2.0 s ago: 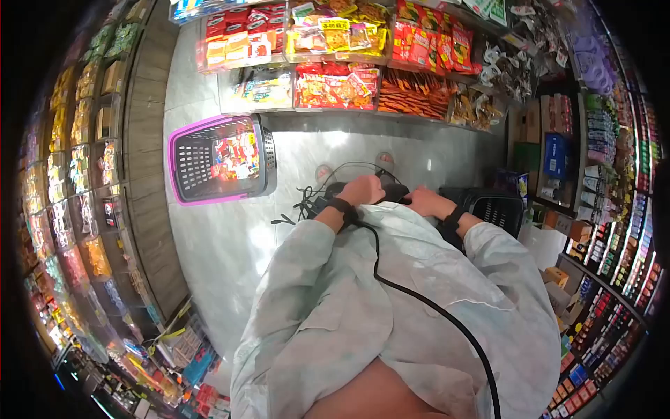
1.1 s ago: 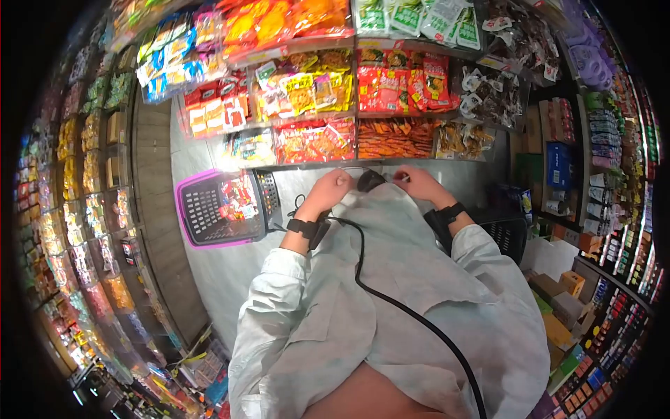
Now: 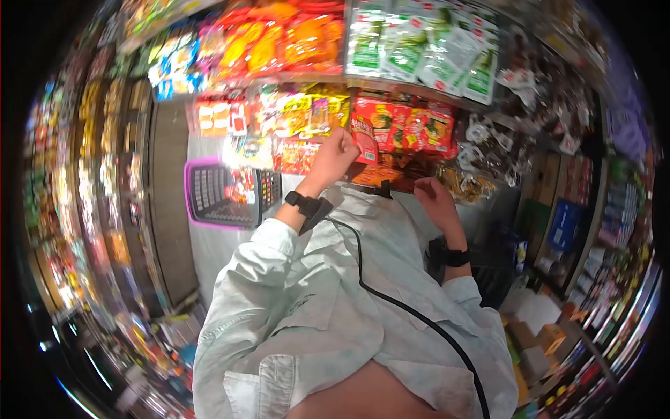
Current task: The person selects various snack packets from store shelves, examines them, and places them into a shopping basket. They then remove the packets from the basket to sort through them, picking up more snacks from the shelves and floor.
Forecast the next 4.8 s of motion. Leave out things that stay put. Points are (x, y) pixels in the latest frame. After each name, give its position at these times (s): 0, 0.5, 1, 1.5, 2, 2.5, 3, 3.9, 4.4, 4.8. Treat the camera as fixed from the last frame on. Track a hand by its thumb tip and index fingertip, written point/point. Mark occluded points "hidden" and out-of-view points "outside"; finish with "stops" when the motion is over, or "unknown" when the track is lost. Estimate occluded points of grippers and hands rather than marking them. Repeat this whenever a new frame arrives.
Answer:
red snack packet: (363, 145) (259, 211) (271, 234) (371, 155) (380, 118) (383, 124) hidden hidden hidden hidden
yellow lotus root packet: (294, 113) (294, 113) (294, 113) (294, 113) (294, 113) (294, 113) (294, 113) (287, 121) (239, 145) (223, 166)
left hand: (356, 150)/(350, 147) (267, 243)/(260, 238) (247, 287)/(242, 279) (256, 262)/(253, 255) (271, 195)/(267, 184) (279, 155)/(275, 143) (274, 118)/(261, 91) (279, 127)/(270, 109) (241, 159)/(234, 151) (220, 180)/(217, 163)
right hand: (417, 191)/(418, 184) (260, 220)/(260, 210) (266, 239)/(264, 228) (373, 160)/(374, 155) (387, 119)/(390, 109) (315, 135)/(320, 121) (302, 155)/(308, 145) (363, 240)/(369, 233) (391, 248)/(393, 240) (342, 215)/(344, 205)

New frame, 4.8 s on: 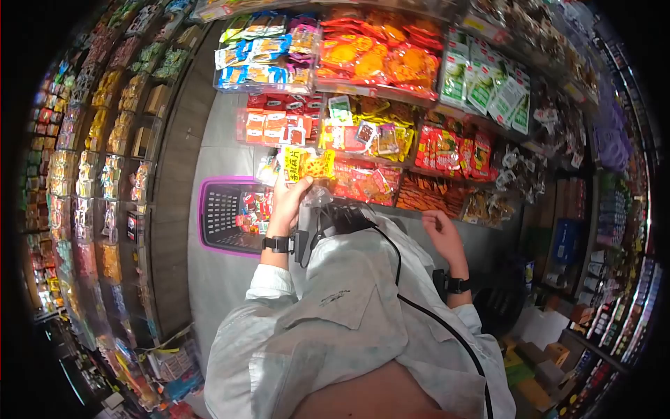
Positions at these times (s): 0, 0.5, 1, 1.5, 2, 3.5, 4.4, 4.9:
yellow lotus root packet: (309, 164) (261, 154) (266, 151) (304, 169) (371, 196) (253, 227) (251, 216) (243, 207)
green and white seaweed packet: (340, 109) (340, 109) (346, 125) (351, 125) (389, 161) (239, 196) (236, 182) (229, 177)
purple-edged tofu snack packet: (387, 138) (387, 138) (387, 138) (387, 138) (387, 138) (387, 135) (379, 136) (276, 90)
red snack packet: hidden hidden hidden hidden hidden (259, 228) (267, 215) (260, 205)
clear packet of dark meat: (365, 134) (353, 136) (338, 138) (319, 141) hidden (254, 265) (259, 248) (254, 240)
left hand: (308, 177)/(302, 160) (255, 161)/(253, 150) (258, 158)/(258, 145) (295, 178)/(295, 156) (365, 209)/(360, 176) (241, 237)/(234, 212) (245, 220)/(239, 208) (237, 210)/(233, 199)
right hand: (425, 223)/(425, 215) (347, 143)/(354, 119) (341, 144)/(351, 129) (326, 146)/(328, 129) (389, 173)/(372, 177) (389, 148)/(397, 147) (384, 144)/(393, 143) (291, 94)/(299, 90)

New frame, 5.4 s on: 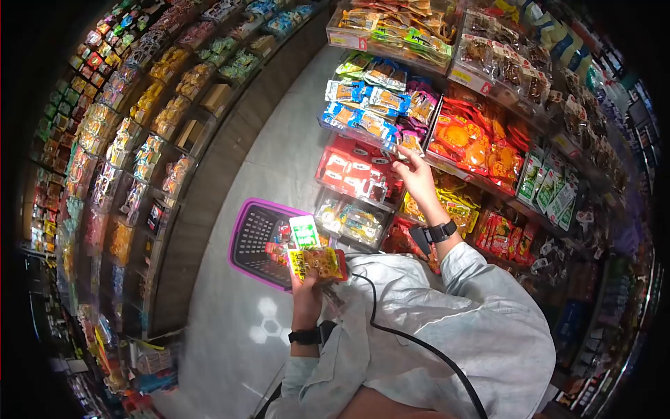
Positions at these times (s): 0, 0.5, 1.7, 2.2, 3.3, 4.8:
yellow lotus root packet: (314, 264) (315, 277) (373, 280) (436, 271) (428, 253) (504, 334)
green and white seaweed packet: (305, 235) (311, 245) (424, 256) (496, 245) hidden hidden
green and white seaweed packet: hidden hidden hidden hidden (443, 280) (511, 346)
red snack packet: (339, 265) (339, 281) (392, 288) (449, 278) (446, 266) (525, 349)
clear packet of dark meat: (331, 297) (329, 309) (365, 311) (431, 307) (407, 284) (489, 352)
left hand: (317, 270)/(309, 252) (315, 282)/(308, 262) (372, 288)/(371, 267) (436, 277)/(430, 264) (425, 256)/(430, 249) (505, 339)/(508, 327)
right hand: (394, 165)/(398, 146) (391, 149)/(397, 137) (421, 257)/(415, 253) (497, 252)/(488, 247) (469, 260)/(468, 251) (530, 347)/(534, 346)

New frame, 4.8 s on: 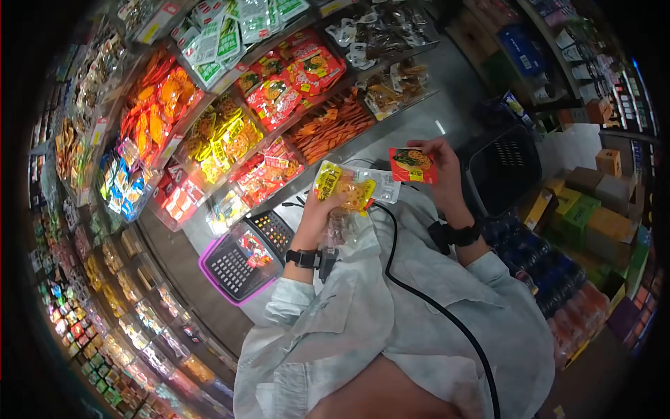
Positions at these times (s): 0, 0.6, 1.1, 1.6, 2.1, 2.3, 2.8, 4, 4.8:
yellow lotus root packet: (343, 189) (364, 172) (286, 151) (278, 140) (354, 76) (382, 70) (396, 112) (285, 186) (271, 164)
green and white seaweed packet: (379, 185) (399, 175) (313, 138) (296, 116) (362, 54) (384, 56) (395, 87) (279, 138) (190, 43)
red snack packet: (412, 166) (396, 130) (291, 57) (281, 64) hidden hidden hidden hidden hidden
clear packet of dark meat: (341, 226) (339, 210) (280, 194) (281, 177) (353, 116) (387, 108) (408, 156) (299, 238) (295, 199)
left hand: (346, 196)/(346, 174) (367, 183)/(366, 149) (286, 158)/(281, 134) (276, 144)/(277, 127) (359, 79)/(354, 67) (389, 71)/(378, 56) (406, 117)/(380, 103) (291, 191)/(274, 166) (271, 166)/(260, 158)
right hand: (417, 157)/(424, 150) (411, 141)/(413, 137) (303, 87)/(301, 72) (303, 118)/(300, 113) (388, 71)/(384, 63) (407, 73)/(403, 63) (414, 101)/(403, 95) (299, 140)/(293, 137) (278, 147)/(269, 142)

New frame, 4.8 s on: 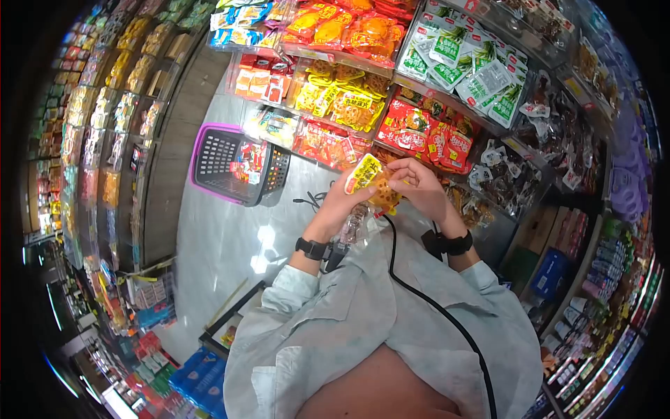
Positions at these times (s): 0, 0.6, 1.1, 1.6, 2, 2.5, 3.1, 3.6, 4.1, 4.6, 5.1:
yellow lotus root packet: (373, 183) (331, 242) (353, 268) (431, 296) (441, 293) (385, 272) (320, 188) (315, 103) (318, 93) hidden hidden
small red and white snack packet: hidden hidden hidden (420, 311) (428, 308) (382, 291) (295, 252) (265, 183) (276, 140) (263, 153) hidden
pink tofu snack packet: hidden (332, 212) (353, 229) hidden hidden hidden (295, 221) (257, 165) (275, 132) (253, 149) (223, 187)
clear packet of dark meat: (358, 222) (316, 257) (330, 278) (395, 310) (402, 313) (359, 292) (282, 252) (251, 193) (252, 157) (237, 175) (208, 218)
left hand: (374, 187)/(370, 167) (329, 238)/(332, 224) (346, 252)/(354, 242) (422, 291)/(421, 278) (431, 292)/(429, 276) (380, 271)/(384, 254) (286, 234)/(290, 228) (245, 171)/(250, 167) (255, 138)/(261, 129) (236, 163)/(239, 151) (207, 210)/(208, 194)
right hand: (392, 183)/(388, 168) (360, 242)/(361, 232) (377, 264)/(378, 255) (435, 291)/(436, 283) (450, 284)/(446, 275) (397, 272)/(402, 249) (336, 195)/(346, 185) (321, 97)/(334, 93) (283, 136)/(283, 129) (267, 149)/(261, 144) (226, 162)/(229, 159)

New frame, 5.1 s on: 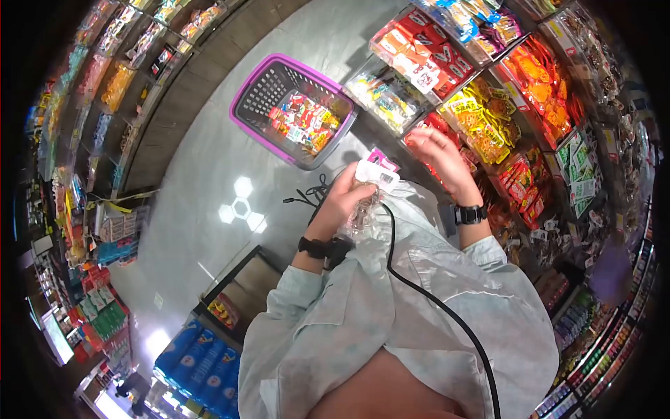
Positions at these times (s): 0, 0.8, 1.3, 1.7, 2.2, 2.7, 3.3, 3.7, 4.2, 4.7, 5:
pink tofu snack packet: (382, 161) (437, 194) (508, 43) (486, 24) (482, 12) hidden hidden hidden hidden hidden hidden
clear packet of dark meat: (367, 197) (412, 214) (495, 87) (452, 120) (468, 36) (489, 51) (484, 115) (504, 250) (499, 237) (498, 242) (504, 253)
left hand: (372, 187)/(378, 166) (420, 210)/(427, 196) (504, 74)/(494, 51) (456, 101)/(452, 88) (482, 26)/(487, 25) (502, 39)/(509, 41) (495, 99)/(495, 98) (505, 257)/(512, 244) (503, 230)/(504, 226) (496, 222)/(498, 226) (496, 240)/(504, 234)
right hand: (420, 141)/(413, 135) (443, 199)/(443, 189) (542, 92)/(535, 81) (488, 155)/(482, 149) (484, 167)/(480, 163) (488, 197)/(484, 192) (502, 263)/(500, 257) (498, 272)/(499, 260) (492, 257)/(494, 250) (495, 263)/(499, 263) (498, 269)/(502, 269)

